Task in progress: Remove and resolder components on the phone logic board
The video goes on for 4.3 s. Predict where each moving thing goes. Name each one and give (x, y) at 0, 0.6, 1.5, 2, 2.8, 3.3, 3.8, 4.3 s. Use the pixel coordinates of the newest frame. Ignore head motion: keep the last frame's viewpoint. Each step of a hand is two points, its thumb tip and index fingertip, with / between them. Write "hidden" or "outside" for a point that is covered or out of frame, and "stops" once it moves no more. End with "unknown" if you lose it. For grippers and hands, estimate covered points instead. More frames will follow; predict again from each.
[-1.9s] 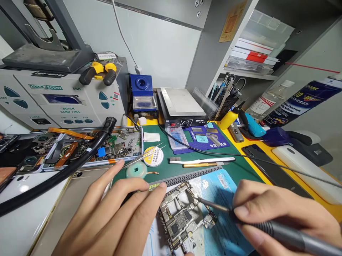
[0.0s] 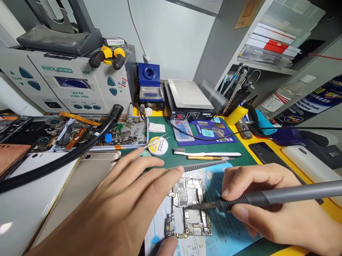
grey soldering iron: (262, 198) (261, 201) (262, 200) (263, 199) (263, 204) (263, 205) (276, 186) (292, 167)
phone logic board: (187, 207) (187, 207) (187, 206) (187, 207) (187, 206) (187, 206) (186, 200) (189, 205)
left hand: (169, 221)/(184, 176) (169, 218)/(183, 174) (171, 220)/(184, 174) (174, 217)/(184, 173) (164, 216)/(182, 177) (165, 216)/(181, 178) (181, 228)/(178, 179) (164, 210)/(192, 173)
right hand: (229, 207)/(227, 207) (229, 209)/(231, 209) (231, 209)/(234, 209) (230, 206)/(231, 205) (232, 215)/(235, 210) (231, 212)/(235, 212) (235, 186)/(239, 194) (241, 165)/(242, 180)

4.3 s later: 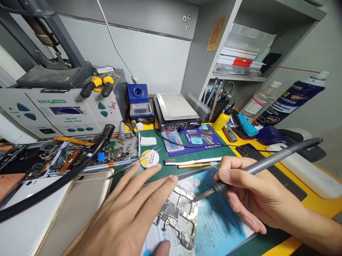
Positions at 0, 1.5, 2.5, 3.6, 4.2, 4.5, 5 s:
grey soldering iron: (255, 168) (238, 216) (241, 219) (239, 214) (240, 223) (242, 224) (238, 223)
phone logic board: (176, 213) (171, 208) (170, 209) (170, 209) (168, 206) stops
left hand: (155, 222)/(176, 183) (164, 222)/(164, 187) (165, 219)/(164, 186) (165, 218)/(164, 187) (160, 217)/(163, 186) (163, 216)/(165, 187) (166, 216)/(165, 187)
right hand: (218, 170)/(222, 184) (208, 212)/(214, 208) (212, 216)/(215, 209) (211, 206)/(216, 208) (218, 218)/(209, 219) (218, 224)/(209, 224) (202, 238)/(203, 217)

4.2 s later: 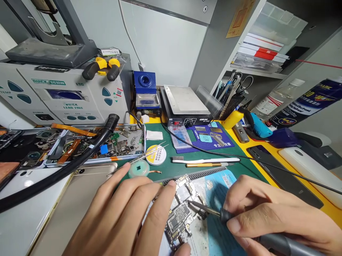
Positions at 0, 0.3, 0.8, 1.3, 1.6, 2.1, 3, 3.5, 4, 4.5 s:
grey soldering iron: (267, 239) (270, 240) (272, 243) (273, 243) (272, 244) (273, 244) (267, 218) (267, 218) stops
right hand: (235, 227)/(231, 232) (234, 233)/(232, 238) (225, 255)/(224, 229) (233, 234)/(232, 242) (234, 234)/(230, 239) (236, 233)/(234, 241) (230, 211)/(227, 209) (231, 210)/(228, 209) (231, 215)/(226, 215) (232, 214)/(228, 216)

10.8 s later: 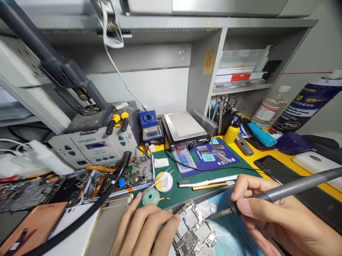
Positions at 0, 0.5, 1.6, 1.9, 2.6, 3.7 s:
grey soldering iron: (275, 193) (317, 210) (318, 209) (318, 208) (319, 210) (319, 207)
right hand: (235, 197)/(241, 209) (249, 218)/(265, 231) (249, 209)/(270, 228) (248, 208)/(270, 226) (253, 210)/(278, 229) (252, 204)/(266, 223)

